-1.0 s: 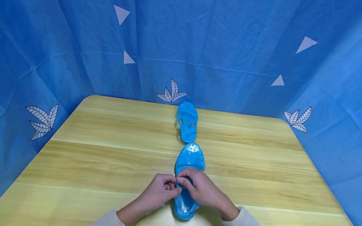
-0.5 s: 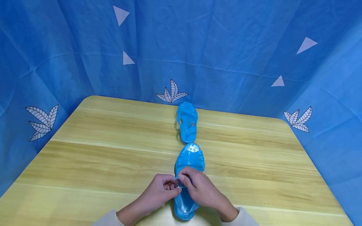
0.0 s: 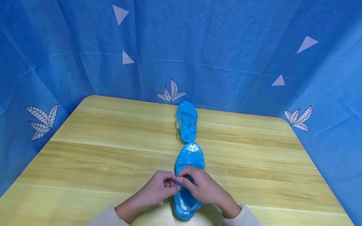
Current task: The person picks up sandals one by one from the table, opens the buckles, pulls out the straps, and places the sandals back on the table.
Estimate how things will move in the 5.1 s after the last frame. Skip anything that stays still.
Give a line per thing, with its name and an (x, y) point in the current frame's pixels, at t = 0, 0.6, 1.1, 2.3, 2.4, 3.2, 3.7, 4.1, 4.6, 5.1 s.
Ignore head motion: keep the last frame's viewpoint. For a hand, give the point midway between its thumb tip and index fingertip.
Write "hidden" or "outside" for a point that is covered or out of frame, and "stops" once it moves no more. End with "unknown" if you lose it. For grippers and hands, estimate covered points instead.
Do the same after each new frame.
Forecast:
right hand: (179, 179) (182, 177) (182, 176) (182, 182) (183, 181) (186, 180) (188, 177) (184, 179) (182, 182) (184, 177)

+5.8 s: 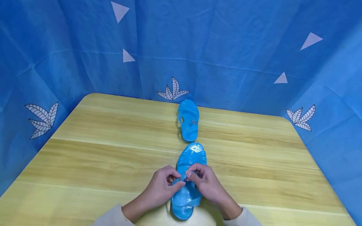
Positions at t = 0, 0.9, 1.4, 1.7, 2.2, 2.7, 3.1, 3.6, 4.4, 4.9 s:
blue plastic sandal: (188, 181) (191, 181) (193, 182) (192, 181) (192, 182) (193, 182) (193, 182) (193, 182) (199, 181) (205, 170)
left hand: (185, 180) (184, 182) (186, 181) (187, 181) (186, 180) (187, 180) (187, 180) (186, 182) (191, 182) (197, 170)
right hand: (188, 172) (200, 161) (193, 168) (194, 170) (196, 172) (197, 170) (195, 170) (205, 171) (209, 185) (218, 173)

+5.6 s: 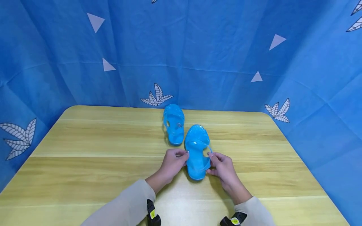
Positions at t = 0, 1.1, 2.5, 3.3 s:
blue plastic sandal: (197, 153) (196, 138) (197, 133) hidden
left hand: (190, 153) (193, 138) (195, 134) unknown
right hand: (209, 153) (208, 139) (209, 133) unknown

